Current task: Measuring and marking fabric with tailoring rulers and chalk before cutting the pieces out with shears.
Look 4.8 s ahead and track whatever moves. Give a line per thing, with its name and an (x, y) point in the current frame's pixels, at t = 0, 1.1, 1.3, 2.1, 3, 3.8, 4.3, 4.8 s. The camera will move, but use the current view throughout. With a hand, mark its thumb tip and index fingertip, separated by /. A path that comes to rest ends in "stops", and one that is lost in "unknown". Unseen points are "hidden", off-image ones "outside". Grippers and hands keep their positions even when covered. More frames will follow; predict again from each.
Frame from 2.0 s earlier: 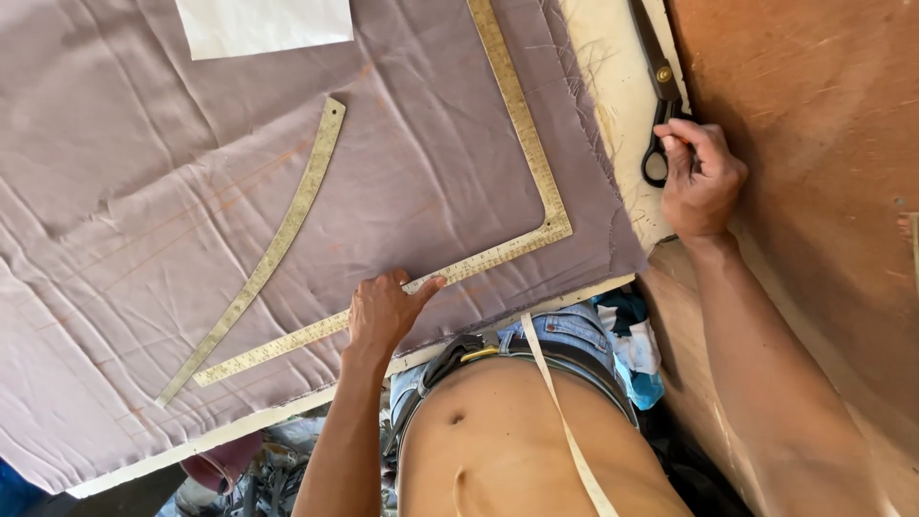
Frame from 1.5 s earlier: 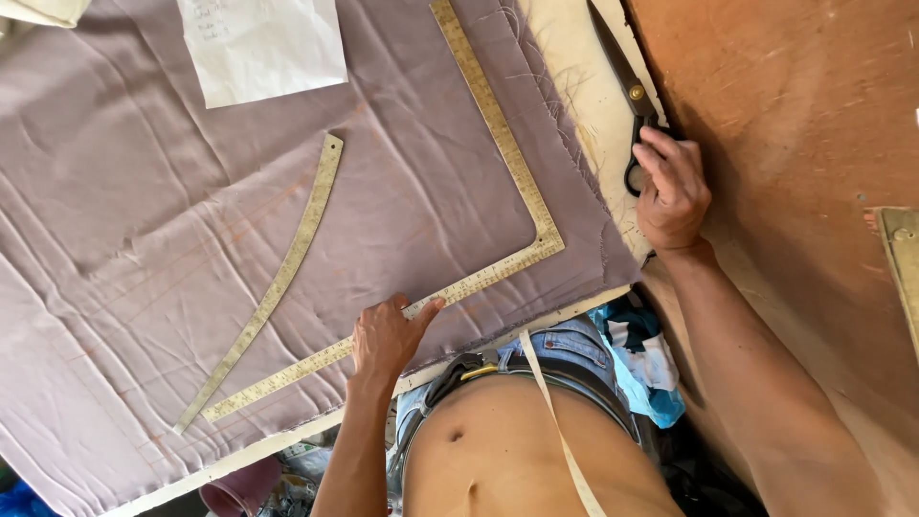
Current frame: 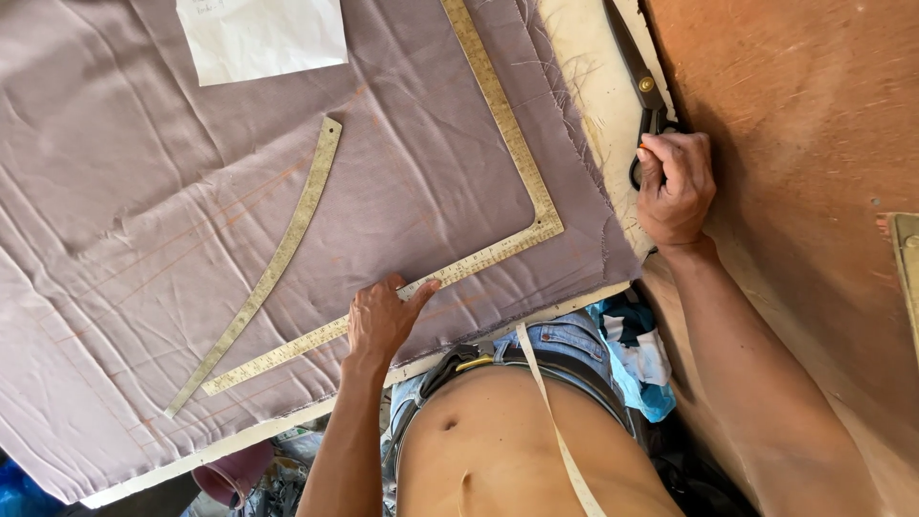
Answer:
small orange tailor's chalk: hidden hidden hidden hidden hidden (570, 249) (568, 246) (545, 185)
right hand: (642, 147)/(642, 134) (640, 144)/(640, 135) (642, 144)/(641, 136) (642, 144)/(641, 136) (642, 145)/(641, 137) (576, 247)/(572, 250) (578, 244)/(577, 255) (582, 240)/(583, 259)

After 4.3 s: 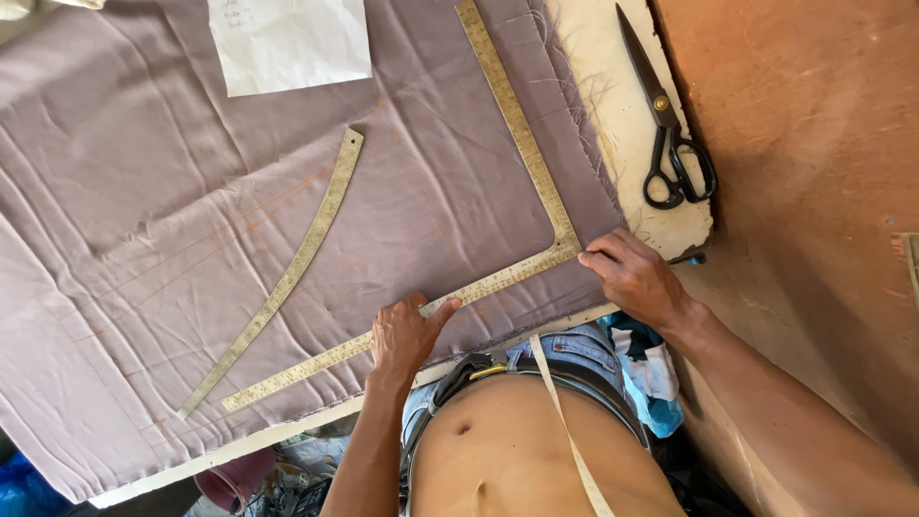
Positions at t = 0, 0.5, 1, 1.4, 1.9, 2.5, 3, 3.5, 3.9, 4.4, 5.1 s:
L-shaped metal square ruler: (505, 277) (503, 278) (503, 279) (505, 279) (504, 278) (504, 278) (501, 277) (484, 273) (429, 205) (427, 125) (371, 277)
small orange tailor's chalk: (580, 256) (558, 196) (535, 134) (516, 81) (513, 83) (516, 87) hidden hidden hidden hidden (531, 287)
left hand: (458, 303)/(425, 314) (458, 301)/(426, 312) (459, 301)/(427, 312) (459, 300)/(429, 312) (457, 301)/(428, 312) (457, 300)/(427, 310) (455, 301)/(426, 309) (439, 298)/(412, 315) (396, 243)/(358, 254) (393, 171)/(360, 185) (302, 343)/(277, 376)
right hand: (590, 254)/(588, 265) (594, 251)/(595, 269) (577, 144)/(574, 156) (524, 75)/(521, 80) (519, 80)/(516, 82) (522, 84)/(520, 88) (530, 72)/(525, 90) (529, 86)/(529, 94) (524, 78)/(525, 88) (519, 82)/(528, 95) (536, 288)/(534, 294)

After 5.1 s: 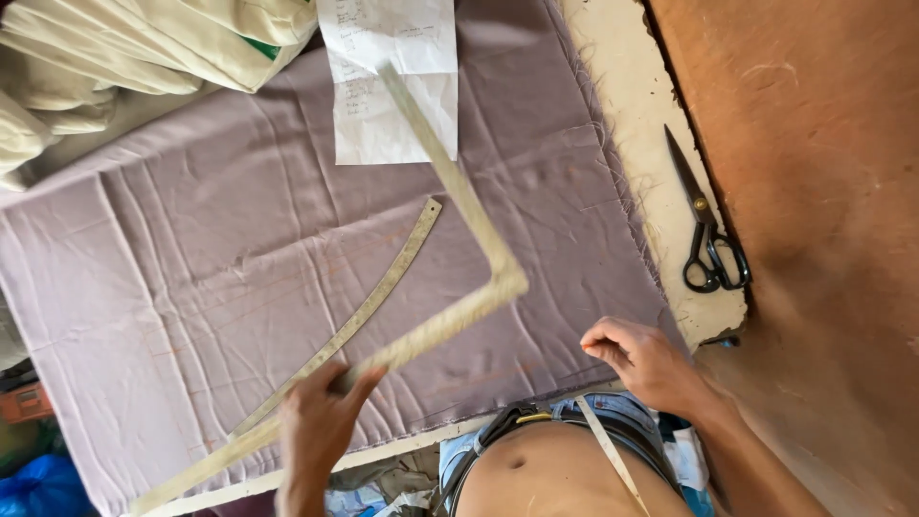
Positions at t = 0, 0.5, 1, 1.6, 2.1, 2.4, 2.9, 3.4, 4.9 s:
L-shaped metal square ruler: (445, 323) (283, 144) (543, 253) (566, 292) (566, 250) (573, 206) (563, 193) (565, 191) (558, 196)
curved metal tailoring ruler: (353, 325) (353, 325) (353, 325) (360, 312) (282, 257) (270, 198) stops
small orange tailor's chalk: (586, 346) (809, 320) (722, 408) (740, 423) (726, 398) (705, 363) (700, 352) (699, 353) (682, 366)
left hand: (383, 375)/(357, 402) (187, 380)/(211, 407) (507, 286)/(477, 293) (363, 317)/(360, 299) (305, 246)/(300, 229) (315, 198)/(276, 160) (514, 265)/(487, 230) (513, 263)/(481, 226) (504, 263)/(470, 223)
right hand: (591, 348)/(588, 353) (805, 325)/(813, 308) (724, 417)/(719, 410) (747, 431)/(738, 429) (732, 403)/(728, 401) (709, 373)/(706, 369) (703, 359)/(701, 356) (703, 361)/(701, 355) (686, 371)/(687, 370)

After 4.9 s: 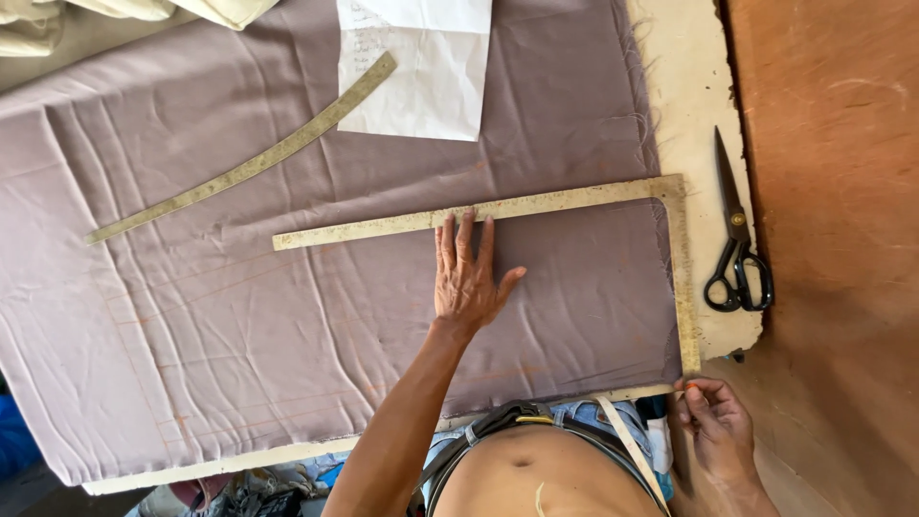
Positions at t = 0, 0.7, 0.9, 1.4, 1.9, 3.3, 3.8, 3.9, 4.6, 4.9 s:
L-shaped metal square ruler: (586, 197) (585, 200) (586, 199) (594, 195) (594, 194) (555, 198) (580, 193) (584, 196) outside (419, 27)
small orange tailor's chalk: (688, 385) (680, 391) (683, 392) hidden hidden hidden hidden hidden (715, 209) hidden
left hand: (523, 268)/(490, 220) (524, 268)/(492, 218) (525, 269)/(492, 218) (527, 268)/(492, 215) (531, 270)/(493, 214) (546, 284)/(504, 215) (540, 284)/(500, 213) (541, 285)/(501, 213) (426, 306)/(384, 275) (293, 207)/(273, 182)
right hand: (692, 391)/(692, 389) (684, 397)/(685, 396) (685, 398)/(685, 396) (694, 394)/(695, 390) (694, 408)/(692, 404) (557, 178)/(563, 174) (695, 361)/(695, 370) (687, 390)/(682, 390) (719, 211)/(724, 212) (724, 165)/(719, 164)

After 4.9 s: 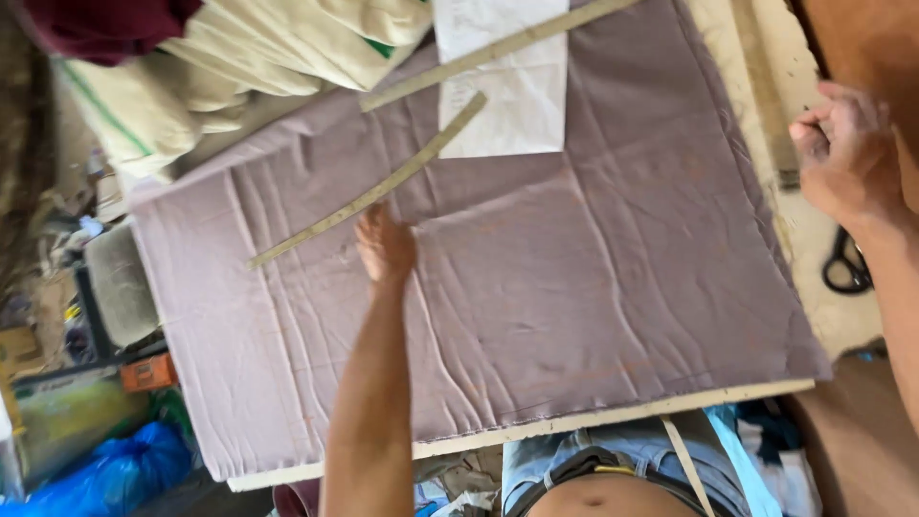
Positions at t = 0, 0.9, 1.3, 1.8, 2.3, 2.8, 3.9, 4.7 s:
curved metal tailoring ruler: (379, 191) (386, 211) (534, 345) (621, 366) (608, 370) (618, 367) (625, 373) (598, 387)
left hand: (400, 226)/(384, 207) (372, 204)/(369, 203) (511, 337)/(521, 329) (606, 359)/(609, 356) (605, 358)/(609, 352) (598, 357)/(603, 353) (605, 373)/(609, 352) (570, 387)/(575, 369)
right hand: (811, 134)/(805, 135) (840, 468)/(830, 452) (801, 428)/(799, 422) (649, 485)/(649, 482) outside (595, 512)/(595, 506) (592, 504)/(590, 498) (595, 500)/(594, 495)

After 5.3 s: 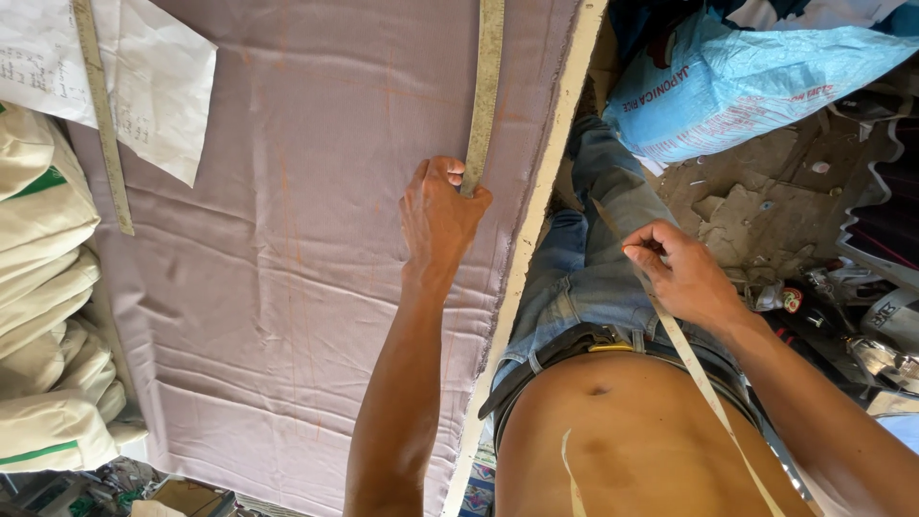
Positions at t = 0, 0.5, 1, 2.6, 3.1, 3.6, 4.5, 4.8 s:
curved metal tailoring ruler: (472, 172) (479, 172) (480, 172) (481, 155) (487, 133) (490, 136) (480, 153) (361, 185)
small orange tailor's chalk: hidden hidden hidden (578, 112) outside (555, 31) (603, 199) (649, 113)
left hand: (477, 195)/(462, 177) (483, 194)/(468, 177) (484, 196)/(468, 177) (479, 173)/(455, 145) (492, 107)/outside (500, 103)/outside (475, 181)/(461, 177) (364, 228)/(359, 219)
right hand: (630, 250)/(629, 246) (629, 249)/(629, 248) (629, 248)/(627, 246) (585, 112)/(580, 116) outside unknown

